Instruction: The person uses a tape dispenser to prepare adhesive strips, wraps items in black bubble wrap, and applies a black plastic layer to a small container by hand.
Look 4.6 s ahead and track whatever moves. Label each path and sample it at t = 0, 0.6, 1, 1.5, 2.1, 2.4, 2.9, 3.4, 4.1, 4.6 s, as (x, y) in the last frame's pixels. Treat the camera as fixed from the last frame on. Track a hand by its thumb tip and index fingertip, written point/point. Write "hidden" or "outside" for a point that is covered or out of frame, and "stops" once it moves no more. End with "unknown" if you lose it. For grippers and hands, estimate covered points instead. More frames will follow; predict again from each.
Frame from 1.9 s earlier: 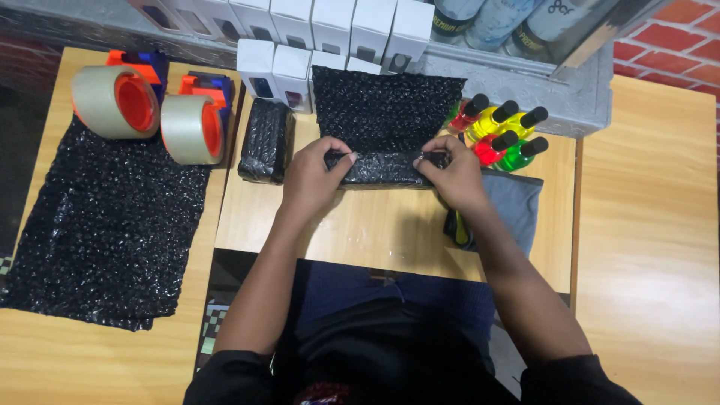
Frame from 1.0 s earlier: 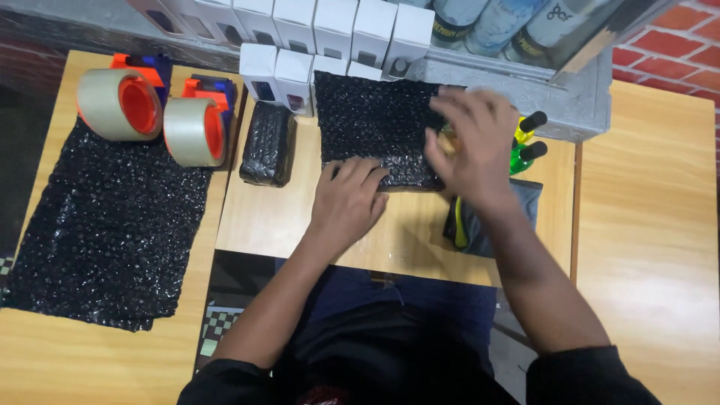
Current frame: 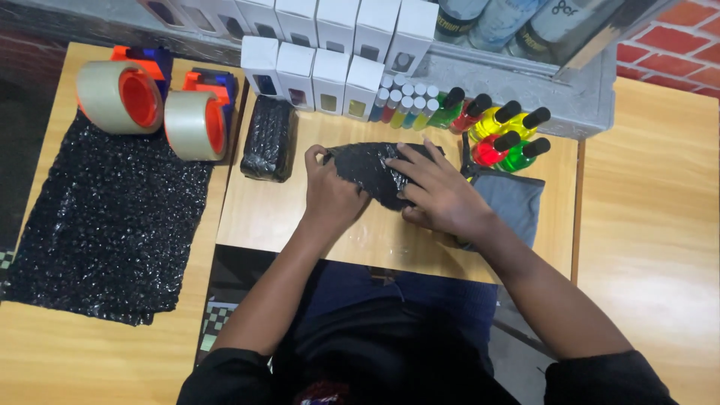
box in black bubble wrap: (377, 171) (369, 161) (375, 166) (377, 166) (376, 153) (387, 159) (374, 151) (367, 147) (377, 136) (364, 133)
left hand: (363, 176)/(362, 185) (360, 170)/(345, 169) (374, 169)/(353, 135) (363, 169)/(362, 168) (369, 160)/(339, 110) (399, 189)/(368, 140) (394, 160)/(368, 142) (390, 144)/(360, 137) (417, 158)/(402, 120) (371, 154)/(359, 117)
right hand: (396, 207)/(402, 194) (393, 189)/(403, 179) (390, 198)/(394, 180) (396, 197)/(391, 147) (401, 199)/(391, 122) (413, 203)/(401, 125) (414, 160)/(404, 135) (407, 160)/(406, 136) (420, 182)/(427, 123) (424, 184)/(453, 127)

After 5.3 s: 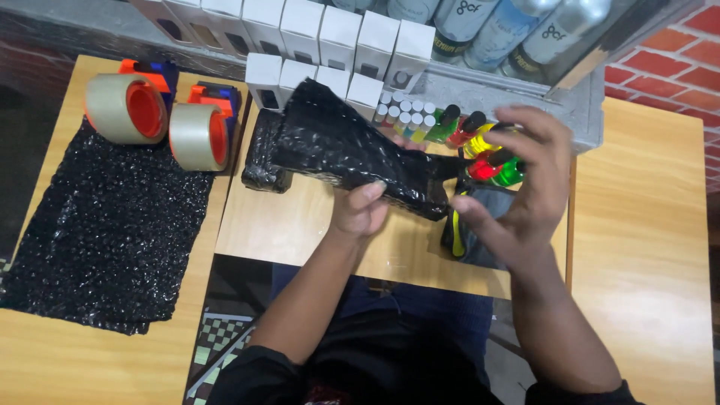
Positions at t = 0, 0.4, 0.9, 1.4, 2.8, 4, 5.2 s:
box in black bubble wrap: (358, 152) (369, 148) (364, 132) (388, 141) (395, 160) (395, 153) (390, 156)
left hand: (385, 185)/(392, 143) (396, 174)/(400, 141) (419, 156)/(394, 136) (432, 185)/(399, 132) (396, 191)/(384, 155) (395, 168)/(389, 146) (393, 167)/(391, 145)
right hand: (445, 201)/(477, 144) (396, 203)/(419, 127) (397, 186)/(422, 121) (398, 188)/(415, 142) (415, 194)/(453, 154) (398, 163)/(416, 126) (390, 177)/(397, 156)

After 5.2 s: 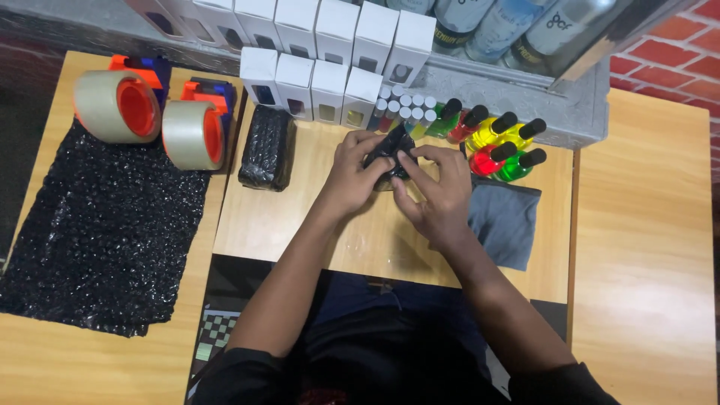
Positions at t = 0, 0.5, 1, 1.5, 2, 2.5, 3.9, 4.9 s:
clear tape strip: hidden hidden hidden hidden (394, 261) hidden (409, 151) (401, 169)
left hand: (394, 163)/(392, 140) (389, 157)/(398, 139) (384, 157)/(400, 137) (391, 178)/(399, 151) (395, 182)/(396, 157) (392, 179)/(393, 155) (395, 180)/(394, 156) (399, 182)/(396, 155)
right hand: (391, 175)/(398, 153) (388, 177)/(400, 157) (390, 173)/(395, 154) (400, 178)/(399, 159) (401, 231)/(398, 226) (397, 258)/(396, 241) (422, 170)/(425, 164) (411, 186)/(405, 170)

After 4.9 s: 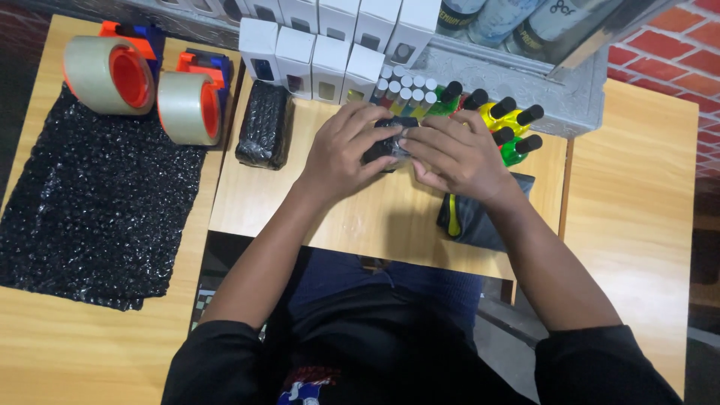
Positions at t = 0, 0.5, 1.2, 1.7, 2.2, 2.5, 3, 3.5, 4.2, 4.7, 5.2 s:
box in black bubble wrap: (390, 142) (390, 146) (395, 142) (395, 137) (394, 142) (394, 144) (406, 160) (410, 142) (412, 150) (409, 154) (400, 146)
left hand: (399, 159)/(397, 132) (406, 161)/(399, 130) (402, 163)/(396, 133) (403, 161)/(392, 137) (398, 164)/(389, 140) (399, 168)/(394, 126) (377, 160)/(388, 145) (410, 174)/(387, 112) (410, 184)/(406, 132) (404, 162)/(404, 131) (402, 150)/(396, 115)
right hand: (412, 162)/(406, 146) (402, 183)/(400, 137) (424, 147)/(417, 119) (398, 157)/(397, 106) (402, 162)/(395, 116) (405, 167)/(399, 116) (406, 211)/(419, 190) (425, 168)/(439, 135) (422, 157)/(434, 127) (413, 157)/(432, 143) (413, 167)/(434, 133)

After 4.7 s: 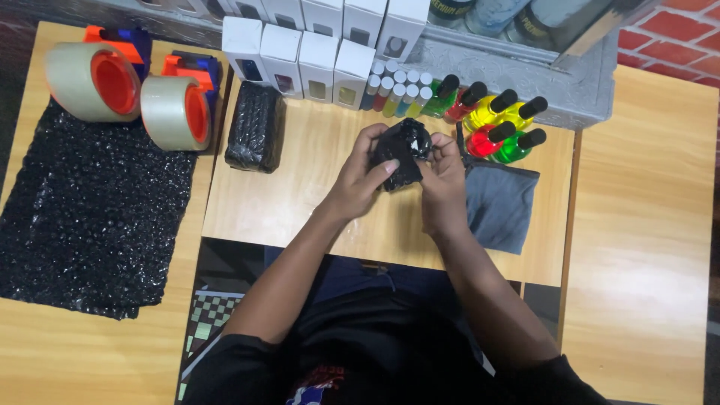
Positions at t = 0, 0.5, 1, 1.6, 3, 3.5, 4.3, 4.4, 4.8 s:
box in black bubble wrap: (402, 154) (392, 146) (391, 150) (395, 152) (392, 155) (371, 112) stops
left hand: (395, 164)/(396, 131) (395, 151)/(388, 114) (390, 155)/(393, 117) (397, 155)/(397, 132) (397, 180)/(399, 143) (376, 132)/(377, 109) (370, 128)/(364, 101) (370, 129)/(365, 102) (373, 131)/(369, 103)
right hand: (407, 158)/(426, 142) (405, 169)/(427, 132) (387, 171)/(432, 127) (406, 161)/(433, 127) (397, 161)/(407, 147) (374, 194)/(375, 184) (345, 241)/(343, 212) (341, 242)/(338, 207) (338, 245)/(336, 223)

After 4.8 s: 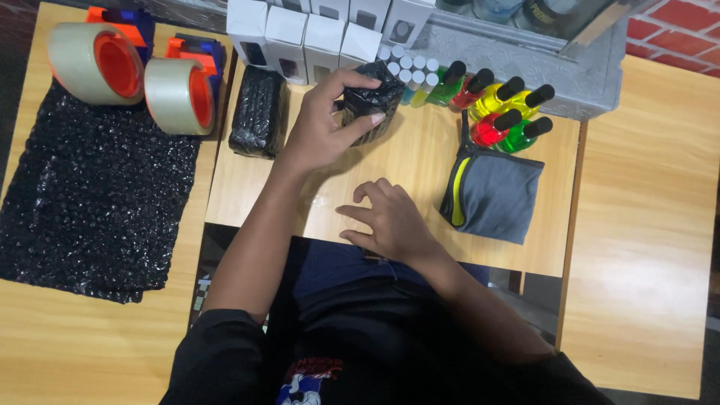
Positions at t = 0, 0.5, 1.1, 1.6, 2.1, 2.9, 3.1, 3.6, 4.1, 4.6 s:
box in black bubble wrap: (372, 99) (375, 103) (399, 134) (399, 138) (400, 144) (399, 147) (395, 148) (388, 139) (392, 138) (400, 146)
clear tape strip: (348, 215) (348, 212) (438, 130) (427, 140) (420, 143) (405, 150) (404, 146) hidden hidden hidden
left hand: (378, 115)/(374, 86) (381, 120)/(380, 90) (406, 156)/(408, 129) (405, 162)/(406, 137) (413, 159)/(414, 142) (411, 164)/(400, 140) (399, 175)/(400, 139) (391, 141)/(378, 118) (391, 124)/(390, 107) (378, 118)/(400, 118)
right hand: (341, 231)/(339, 209) (349, 214)/(347, 214) (443, 135)/(456, 108) (441, 134)/(472, 107) (430, 139)/(464, 123) (414, 141)/(443, 121) (412, 140)/(436, 122) (413, 138)/(416, 124) (408, 146)/(421, 119) (423, 152)/(433, 106)

